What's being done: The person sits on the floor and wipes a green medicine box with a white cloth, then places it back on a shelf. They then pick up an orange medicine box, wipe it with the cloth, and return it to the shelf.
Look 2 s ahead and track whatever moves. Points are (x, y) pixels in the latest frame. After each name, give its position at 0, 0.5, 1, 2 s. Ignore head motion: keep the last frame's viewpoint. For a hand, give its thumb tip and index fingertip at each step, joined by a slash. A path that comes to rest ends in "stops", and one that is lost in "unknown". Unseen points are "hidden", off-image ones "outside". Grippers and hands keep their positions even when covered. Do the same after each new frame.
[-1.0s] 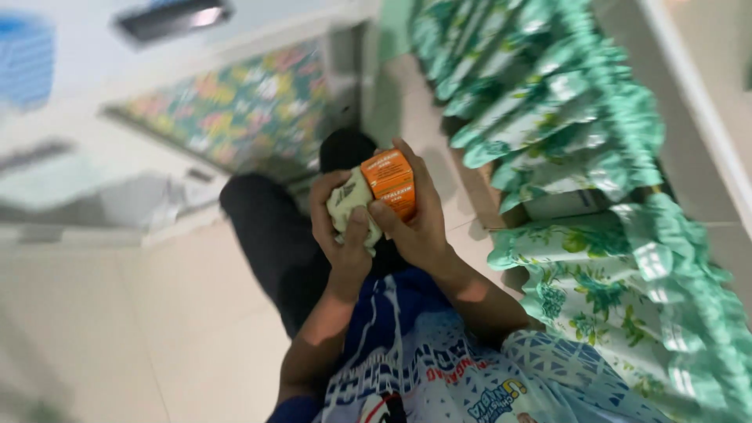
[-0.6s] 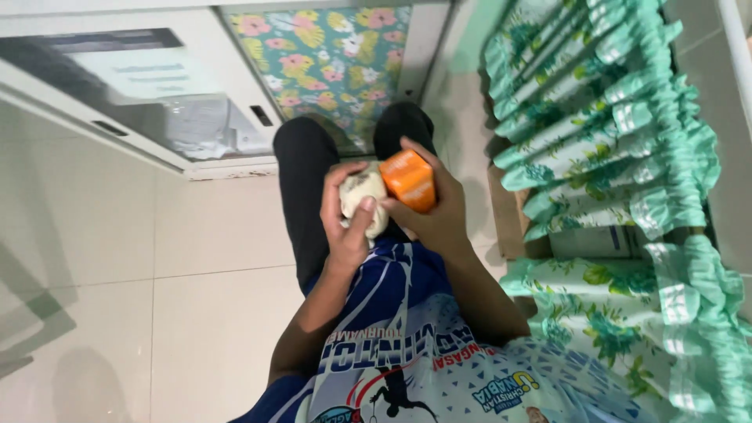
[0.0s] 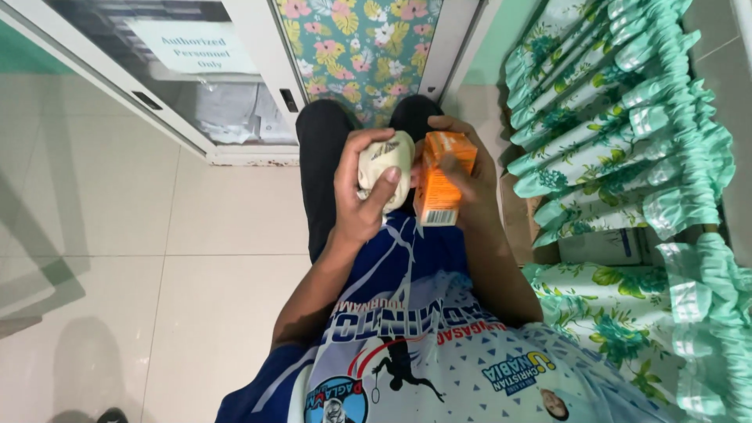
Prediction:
right hand: (446, 156)/(438, 123) (433, 174)/(437, 133) (445, 165)/(439, 139) (438, 174)/(444, 139)

